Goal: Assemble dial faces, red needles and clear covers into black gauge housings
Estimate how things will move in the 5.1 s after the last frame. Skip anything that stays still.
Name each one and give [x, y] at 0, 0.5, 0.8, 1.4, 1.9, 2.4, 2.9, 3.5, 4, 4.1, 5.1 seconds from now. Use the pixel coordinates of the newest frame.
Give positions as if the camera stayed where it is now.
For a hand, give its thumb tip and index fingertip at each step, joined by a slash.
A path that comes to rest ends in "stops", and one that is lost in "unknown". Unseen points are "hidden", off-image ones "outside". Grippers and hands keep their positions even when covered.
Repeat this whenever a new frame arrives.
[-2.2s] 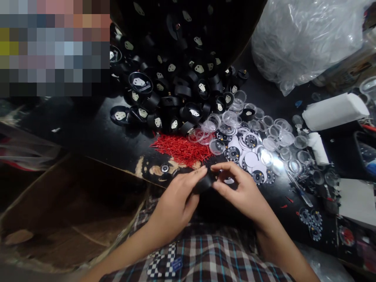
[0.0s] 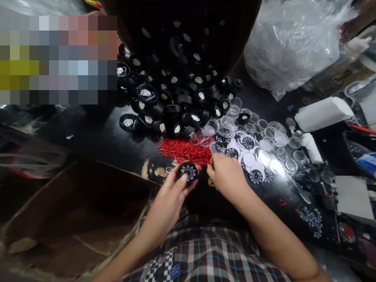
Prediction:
black gauge housing: [187, 172] [195, 168] [194, 168] [202, 167] [202, 168] [201, 167] [203, 165] [218, 170] [212, 165] [218, 168] [210, 177]
black printed dial face: [189, 172] [196, 167] [196, 168] [204, 166] [206, 168] [204, 167] [211, 168] [219, 170] [213, 161] [219, 168] hidden
red needle: hidden [209, 169] [208, 171] [205, 171] [207, 173] [206, 172] [212, 171] [218, 170] hidden hidden hidden
clear round cover: hidden hidden hidden hidden hidden hidden hidden [269, 144] [215, 160] [220, 167] [212, 174]
left hand: [186, 172]/[187, 163] [195, 167]/[199, 162] [194, 167]/[199, 162] [204, 170]/[203, 159] [206, 173]/[204, 165] [204, 172]/[203, 161] [200, 169]/[200, 161] [214, 165]/[218, 162] [213, 163]/[215, 158] [219, 170]/[219, 159] [216, 182]/[217, 169]
right hand: [212, 164]/[212, 165] [211, 168]/[213, 172] [211, 170]/[212, 173] [209, 172]/[208, 177] [211, 173]/[211, 181] [210, 173]/[212, 181] [211, 168]/[210, 170] [265, 143]/[262, 141] [223, 170]/[216, 166] [226, 160]/[221, 163] [210, 157]/[218, 172]

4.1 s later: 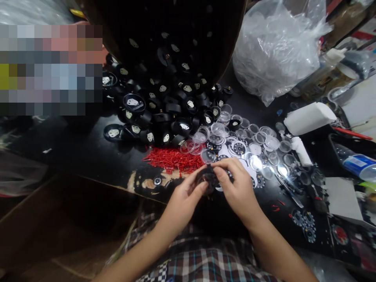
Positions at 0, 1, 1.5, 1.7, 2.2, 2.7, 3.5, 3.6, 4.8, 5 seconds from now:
black gauge housing: [207, 178] [199, 188] hidden hidden hidden hidden hidden hidden hidden hidden
black gauge housing: [113, 132] [113, 132] [113, 132] [129, 144] [173, 176] [199, 171] [124, 180] [118, 181] [191, 181] [193, 183]
black printed dial face: hidden hidden [224, 164] [224, 164] [223, 162] [200, 182] [157, 219] [155, 221] [195, 182] [196, 184]
clear round cover: [209, 177] [201, 184] hidden hidden hidden hidden hidden hidden hidden hidden
left hand: [209, 180]/[209, 167] [206, 192]/[208, 178] [96, 142]/[93, 135] unknown
right hand: [214, 170]/[210, 172] [197, 168]/[207, 182] [174, 194]/[178, 202] [194, 199]/[195, 205] [225, 161]/[224, 162] [220, 167]/[218, 171] [165, 248]/[155, 249] [163, 227]/[156, 224] [199, 176]/[204, 179] [199, 178]/[207, 182]

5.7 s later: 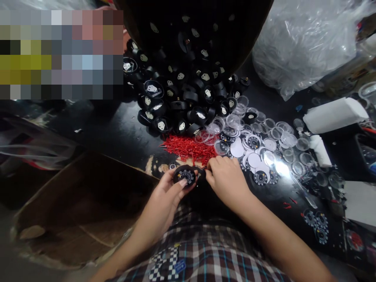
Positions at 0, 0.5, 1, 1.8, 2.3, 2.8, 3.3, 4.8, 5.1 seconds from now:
black gauge housing: [184, 176] [192, 167] [207, 165] [205, 169] [205, 171] [213, 170] [224, 170] [219, 179] [220, 177]
black printed dial face: [186, 176] [193, 166] [208, 165] hidden hidden [215, 170] [225, 170] hidden hidden
red needle: hidden [208, 172] [209, 170] hidden hidden [214, 171] [223, 170] hidden hidden
clear round cover: hidden hidden hidden hidden hidden [269, 158] [264, 157] [222, 177] [221, 176]
left hand: [187, 176]/[186, 169] [194, 167]/[197, 161] [208, 168]/[207, 157] [206, 173]/[207, 163] [206, 170]/[206, 163] [208, 170]/[208, 159] [217, 164]/[224, 163] [226, 184]/[226, 172] [221, 183]/[221, 173]
right hand: [209, 168]/[210, 169] [210, 172]/[211, 173] [214, 169]/[213, 174] [213, 173]/[218, 183] [215, 172]/[214, 175] [264, 160]/[268, 150] [265, 161]/[260, 151] [224, 157]/[227, 174] [219, 162]/[226, 176]

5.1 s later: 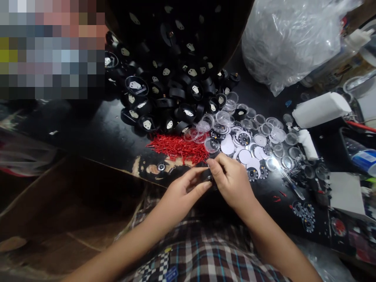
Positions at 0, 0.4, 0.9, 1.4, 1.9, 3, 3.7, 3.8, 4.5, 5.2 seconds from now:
black gauge housing: [147, 124] [147, 124] [147, 124] [141, 130] [192, 165] [206, 175] [182, 168] [179, 164] [189, 165] [199, 166]
black printed dial face: hidden hidden hidden [215, 164] [214, 170] [210, 179] [183, 167] [181, 163] [191, 165] [203, 166]
red needle: hidden hidden hidden hidden hidden hidden hidden [204, 161] [204, 169] [204, 172]
left hand: [211, 182]/[211, 172] [216, 177]/[214, 173] [125, 156]/[125, 145] [140, 134]/[132, 122] [185, 157]/[196, 156] [206, 177]/[209, 167] [181, 167]/[182, 160] [182, 165]/[181, 157] [188, 163]/[190, 154] [202, 171]/[202, 162]
right hand: [207, 161]/[216, 174] [211, 153]/[215, 172] [189, 172]/[191, 182] [218, 175]/[217, 160] [218, 165]/[211, 162] [212, 171]/[213, 168] [207, 159]/[207, 163] [206, 161]/[206, 166] [206, 167]/[210, 171] [207, 171]/[210, 178]

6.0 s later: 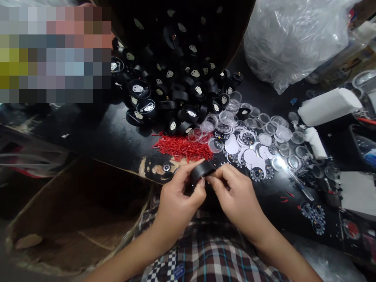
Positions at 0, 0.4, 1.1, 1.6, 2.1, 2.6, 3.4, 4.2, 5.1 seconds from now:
black gauge housing: [201, 172] [203, 167] [209, 165] [213, 167] [214, 167] [215, 161] [208, 170] hidden hidden
black gauge housing: [172, 125] [172, 125] [172, 125] [172, 125] [172, 125] [172, 125] [172, 125] hidden [199, 162]
black printed dial face: [207, 167] [206, 168] [210, 165] [214, 167] [215, 168] [215, 159] hidden hidden hidden
black printed dial face: hidden hidden [229, 167] [229, 167] [229, 167] [229, 167] [229, 167] [229, 167] [224, 160]
clear round cover: hidden hidden hidden hidden [264, 137] [215, 159] hidden hidden hidden
left hand: [203, 179]/[204, 163] [205, 173]/[205, 157] [204, 164]/[207, 155] [209, 165]/[211, 158] [210, 165]/[212, 160] [207, 155]/[218, 158] [213, 174]/[213, 163] unknown
right hand: [210, 176]/[213, 188] [213, 171]/[209, 170] [259, 139]/[254, 137] [271, 139]/[266, 138] [262, 137]/[263, 130] [220, 172]/[213, 164] [212, 148]/[212, 166] [230, 161]/[228, 161] [223, 158]/[219, 152]

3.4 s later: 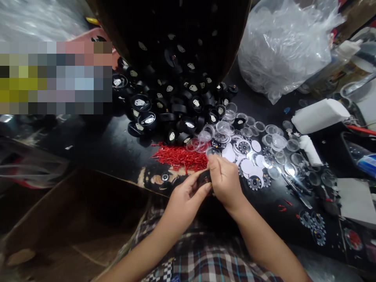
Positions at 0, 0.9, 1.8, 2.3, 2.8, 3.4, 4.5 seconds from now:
black gauge housing: [171, 136] hidden [196, 172] [204, 177] [195, 193] [178, 182] [200, 177]
black printed dial face: [226, 177] [226, 177] [219, 171] [208, 180] [194, 181] [177, 182] [205, 177]
right hand: [208, 159]/[208, 176] [226, 171]/[225, 170] [219, 168]/[215, 162] [212, 173]/[213, 172] [213, 191]/[208, 189] [202, 179]/[202, 182] [209, 183]/[210, 190]

